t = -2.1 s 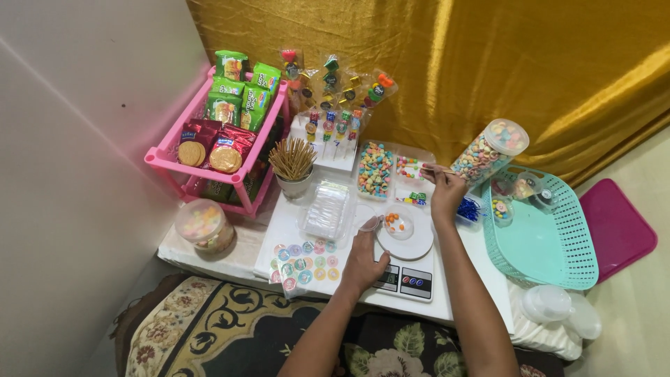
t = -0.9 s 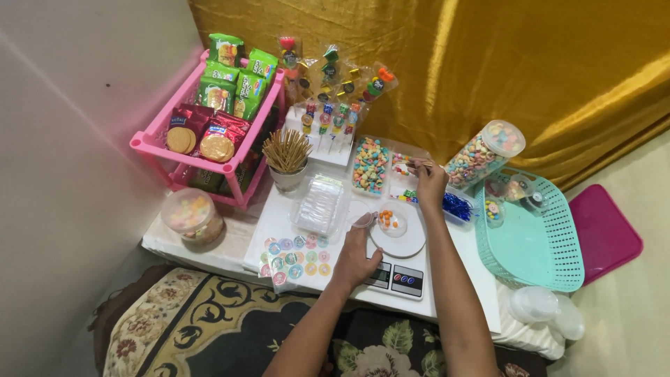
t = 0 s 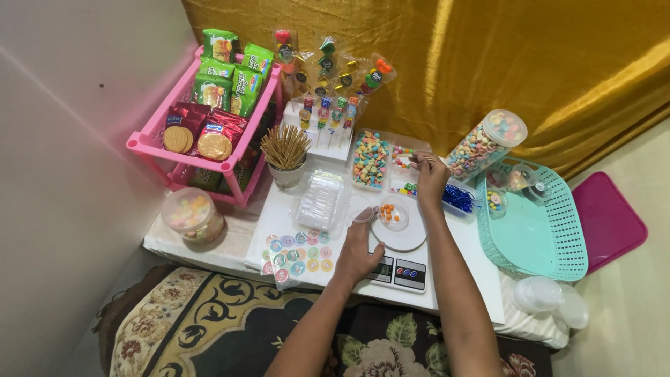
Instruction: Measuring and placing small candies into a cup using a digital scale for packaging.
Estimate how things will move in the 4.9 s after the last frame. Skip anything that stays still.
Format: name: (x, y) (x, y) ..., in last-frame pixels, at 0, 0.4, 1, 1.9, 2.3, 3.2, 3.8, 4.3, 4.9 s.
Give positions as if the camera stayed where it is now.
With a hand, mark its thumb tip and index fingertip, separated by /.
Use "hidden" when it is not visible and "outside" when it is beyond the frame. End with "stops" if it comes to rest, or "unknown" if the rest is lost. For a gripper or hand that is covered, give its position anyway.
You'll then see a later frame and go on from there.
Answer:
pair of thin wooden sticks: (419, 156) (416, 156) (434, 173) (439, 168) (422, 151) (439, 204) (437, 172) (427, 165) (432, 163)
right hand: (421, 155)/(411, 155) (417, 156)/(408, 156) (437, 168)/(423, 169) (446, 164)/(434, 167) (422, 150)/(414, 149) (450, 201)/(436, 206) (438, 169)/(429, 172) (427, 162)/(419, 164) (434, 161)/(424, 164)

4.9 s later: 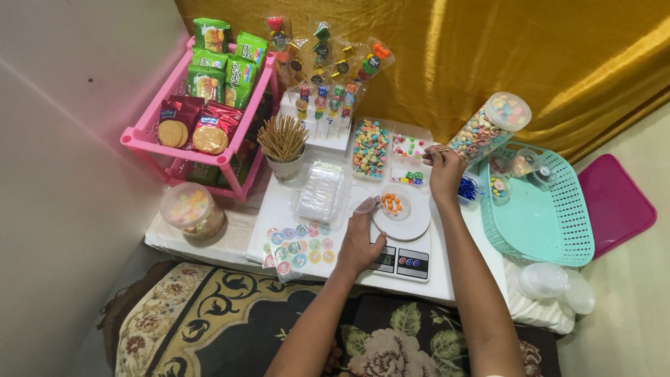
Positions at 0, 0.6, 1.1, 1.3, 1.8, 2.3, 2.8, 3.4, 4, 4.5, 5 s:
pair of thin wooden sticks: (432, 151) (434, 154) (429, 199) (425, 198) (437, 158) (432, 156) (433, 154) (440, 159) (421, 192) (429, 147) (422, 148)
right hand: (434, 148)/(424, 152) (437, 150)/(427, 153) (437, 192)/(425, 201) (434, 191)/(420, 200) (440, 154)/(429, 156) (434, 153)/(423, 156) (434, 150)/(424, 155) (454, 159)/(440, 160) (427, 184)/(417, 194) (430, 143)/(421, 148) (423, 147)/(417, 151)

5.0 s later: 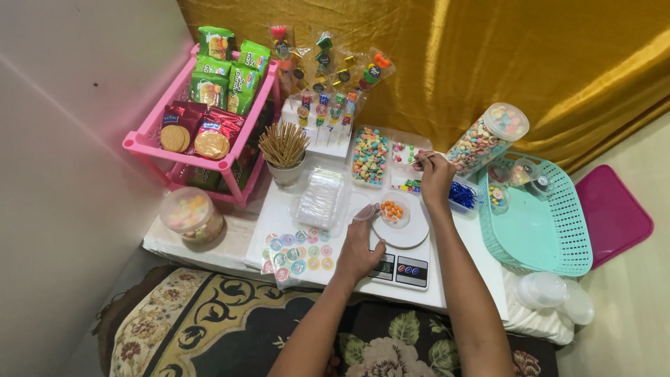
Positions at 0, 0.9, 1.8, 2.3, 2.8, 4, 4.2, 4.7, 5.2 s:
pair of thin wooden sticks: (422, 157) (425, 161) (425, 219) (435, 192) (421, 158) (433, 201) (420, 209) (419, 211) (426, 210)
right hand: (423, 156)/(417, 160) (425, 159)/(417, 161) (432, 216)/(418, 219) (440, 185)/(427, 189) (420, 154)/(410, 158) (441, 195)/(427, 204) (425, 206)/(413, 211) (422, 204)/(408, 212) (436, 202)/(419, 210)

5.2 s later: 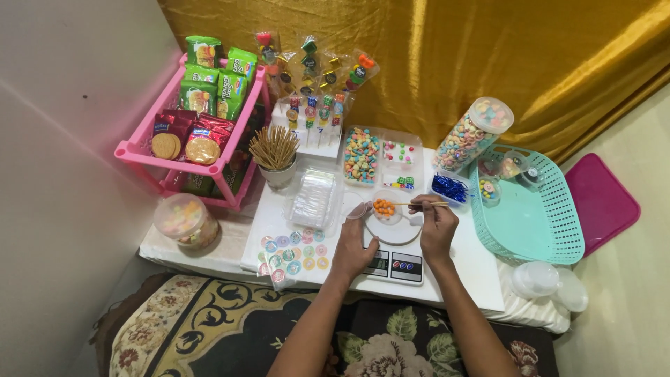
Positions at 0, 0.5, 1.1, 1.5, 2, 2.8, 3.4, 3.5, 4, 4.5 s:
pair of thin wooden sticks: (418, 204) (411, 205) (431, 210) (412, 223) (429, 220) (418, 240) (400, 252) (400, 252) (389, 255) (355, 238)
left hand: (376, 241)/(369, 207) (377, 242)/(369, 207) (378, 242)/(370, 208) (377, 242)/(370, 208) (370, 239)/(364, 211) (346, 241)/(355, 240) (389, 273)/(394, 260) (388, 272)/(393, 262) (390, 267)/(392, 257) (343, 230)/(344, 233)
right hand: (427, 196)/(412, 204) (413, 198)/(400, 207) (438, 206)/(422, 205) (409, 221)/(400, 209) (425, 219)/(418, 206) (410, 247)/(404, 230) (393, 257)/(386, 235) (394, 258)/(386, 237) (394, 259)/(389, 252) (393, 236)/(398, 209)

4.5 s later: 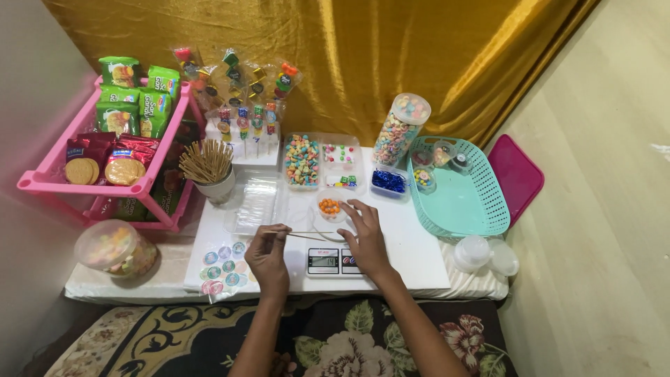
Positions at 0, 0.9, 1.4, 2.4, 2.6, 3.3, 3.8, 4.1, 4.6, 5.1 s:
pair of thin wooden sticks: (298, 234) (278, 225) (275, 224) (319, 147) (320, 145) (322, 149) (324, 148) (327, 147) (336, 151) (333, 148)
small clear lidded cup of orange candies: (331, 207) (333, 208) (355, 212) stops
left hand: (286, 228)/(287, 231) (266, 224)/(265, 226) (261, 218)/(260, 222) (322, 144)/(317, 143) (324, 145)/(317, 145) (324, 147)/(321, 146) (324, 146)/(319, 146) (329, 146)/(326, 145) (340, 152)/(342, 153) (339, 148)/(341, 149)
right hand: (338, 228)/(338, 201) (327, 220)/(333, 189) (388, 217)/(389, 206) (377, 223)/(378, 214) stops

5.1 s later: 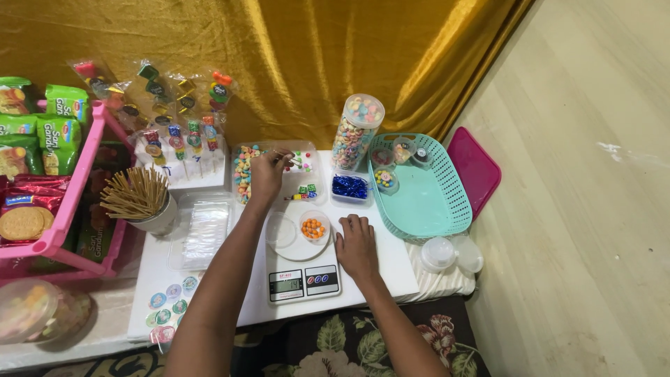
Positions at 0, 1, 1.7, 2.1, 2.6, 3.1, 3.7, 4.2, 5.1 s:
pair of thin wooden sticks: (285, 158) (295, 215) (303, 201) (296, 152) (306, 155) (305, 156) (287, 156) (293, 216) (296, 158)
left hand: (292, 158)/(294, 158) (293, 209)/(300, 213) (293, 193)/(306, 192) (298, 145)/(305, 150) (311, 149)/(313, 154) (309, 152)/(311, 159) (289, 145)/(293, 159) (280, 206)/(295, 215) (294, 150)/(298, 162)

